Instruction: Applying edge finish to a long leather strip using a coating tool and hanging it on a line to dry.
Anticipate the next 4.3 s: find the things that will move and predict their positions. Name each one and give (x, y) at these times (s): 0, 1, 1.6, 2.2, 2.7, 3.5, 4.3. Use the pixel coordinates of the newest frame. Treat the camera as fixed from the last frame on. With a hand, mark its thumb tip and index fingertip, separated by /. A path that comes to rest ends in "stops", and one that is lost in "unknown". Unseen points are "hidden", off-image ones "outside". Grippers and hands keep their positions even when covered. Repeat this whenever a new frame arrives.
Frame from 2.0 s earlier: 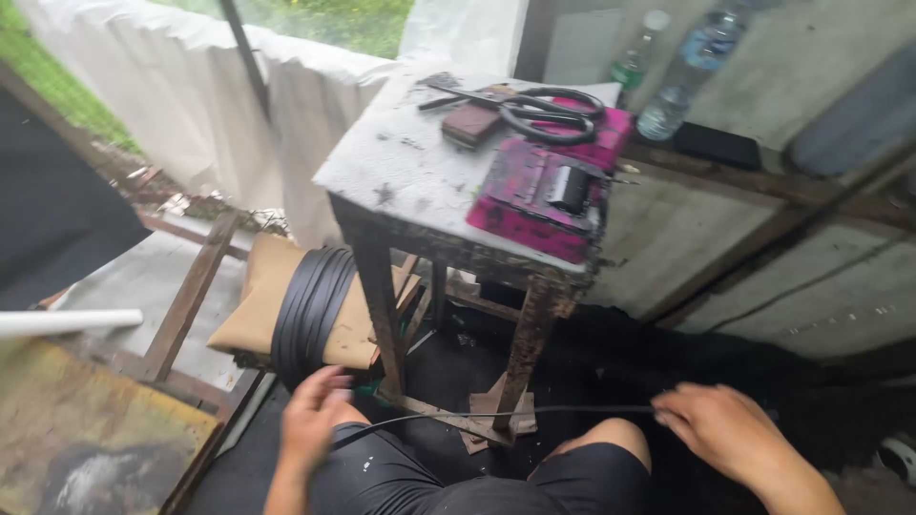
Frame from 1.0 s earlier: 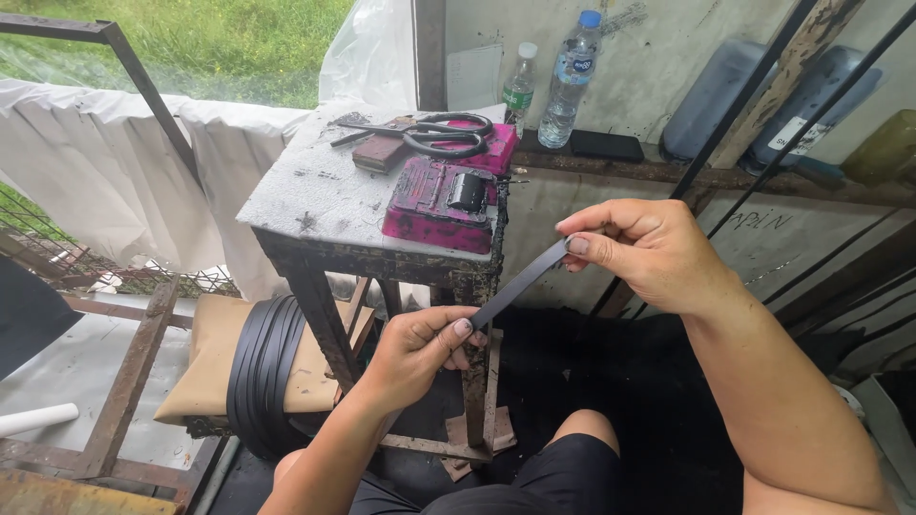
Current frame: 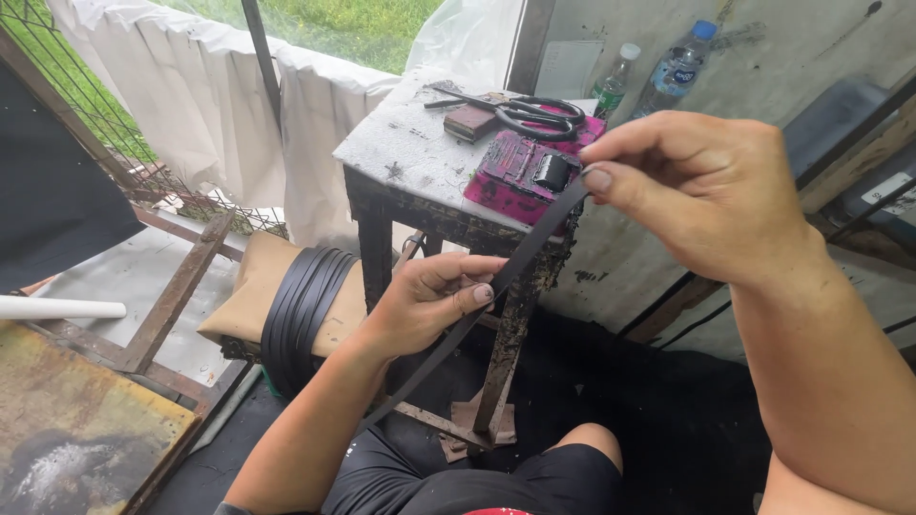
long black leather strip: (518, 262) (403, 194) (477, 185) (517, 260) (518, 261) (526, 241) (526, 249)
black-handled scissors: (518, 113) (517, 109) (618, 256) (533, 375) (538, 378) (542, 353) (586, 309)
left hand: (488, 290)/(508, 263) (391, 184)/(364, 113) (472, 192)/(453, 101) (528, 272)/(527, 205) (529, 274)/(529, 206) (538, 259)/(541, 197) (534, 251)/(535, 176)
right hand: (586, 178)/(587, 157) (551, 120)/(545, 103) (576, 284)/(581, 279) (509, 389)/(496, 355) (507, 378)/(505, 367) (511, 349)/(513, 348) (523, 349)/(532, 320)

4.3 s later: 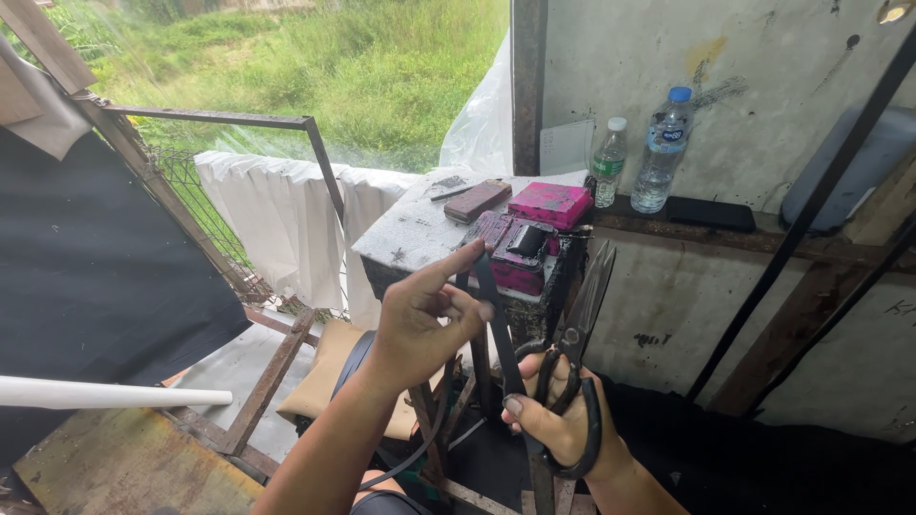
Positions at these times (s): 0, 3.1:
long black leather strip: (492, 303) (350, 243)
left hand: (485, 302)/(475, 240) (310, 200)/(265, 136)
right hand: (512, 400)/(520, 372) (747, 476)/(750, 461)

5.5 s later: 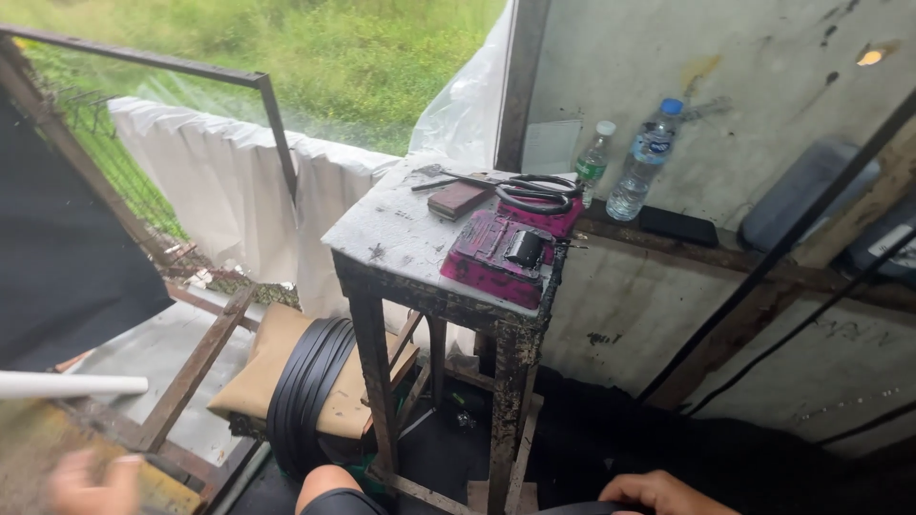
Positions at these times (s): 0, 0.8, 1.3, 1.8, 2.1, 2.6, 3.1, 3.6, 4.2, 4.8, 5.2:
long black leather strip: (580, 508) (498, 421) (408, 242) (397, 192) (436, 213) (453, 219) (447, 217) (457, 225) (484, 235) (533, 246) (555, 252)
left hand: (133, 456)/(89, 456) (426, 434)/(434, 424) (297, 238)/(304, 222) (315, 177)/(317, 170) (374, 202)/(381, 182) (411, 209)/(418, 197) (398, 202)/(403, 194) (409, 209)/(413, 204) (437, 220)/(441, 217) (481, 234)/(485, 226) (500, 242)/(507, 237)
right hand: outside/(594, 511) (586, 428)/(578, 424) (580, 278)/(557, 263) (546, 234)/(528, 229) (543, 227)/(530, 227) (529, 236)/(517, 239) (518, 237)/(510, 240) (531, 242)/(521, 244) (567, 253)/(554, 255) (619, 266)/(606, 268) (645, 279)/(632, 278)

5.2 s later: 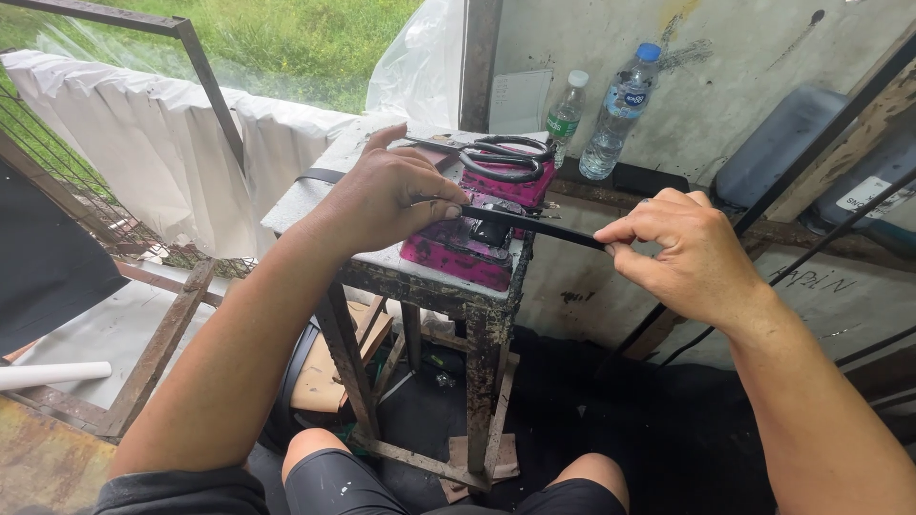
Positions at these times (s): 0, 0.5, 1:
long black leather strip: (518, 222) (536, 228) (546, 232)
right hand: (614, 247)/(600, 247) (635, 254)/(617, 253) (660, 264)/(645, 261)

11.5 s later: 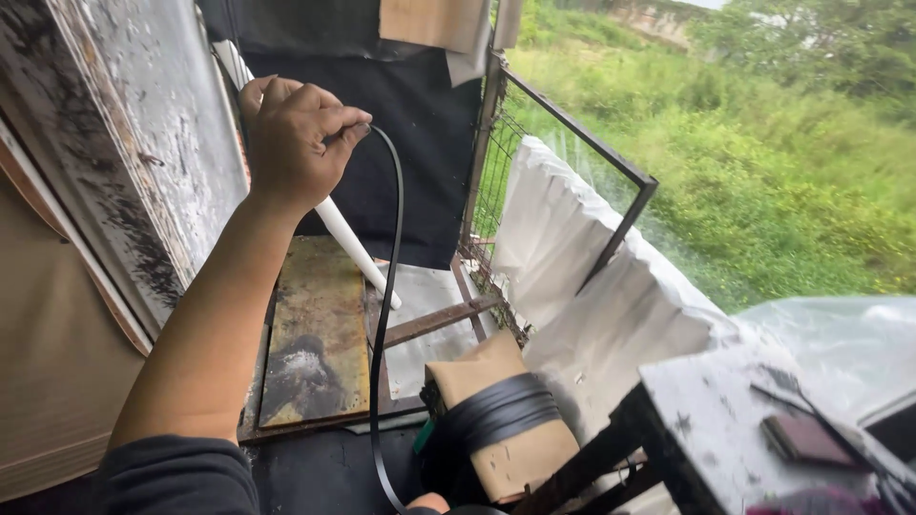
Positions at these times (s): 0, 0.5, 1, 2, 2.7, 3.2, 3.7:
long black leather strip: (381, 329) (321, 159) (289, 142) outside outside outside outside
left hand: (370, 120)/(366, 117) outside outside outside outside outside outside

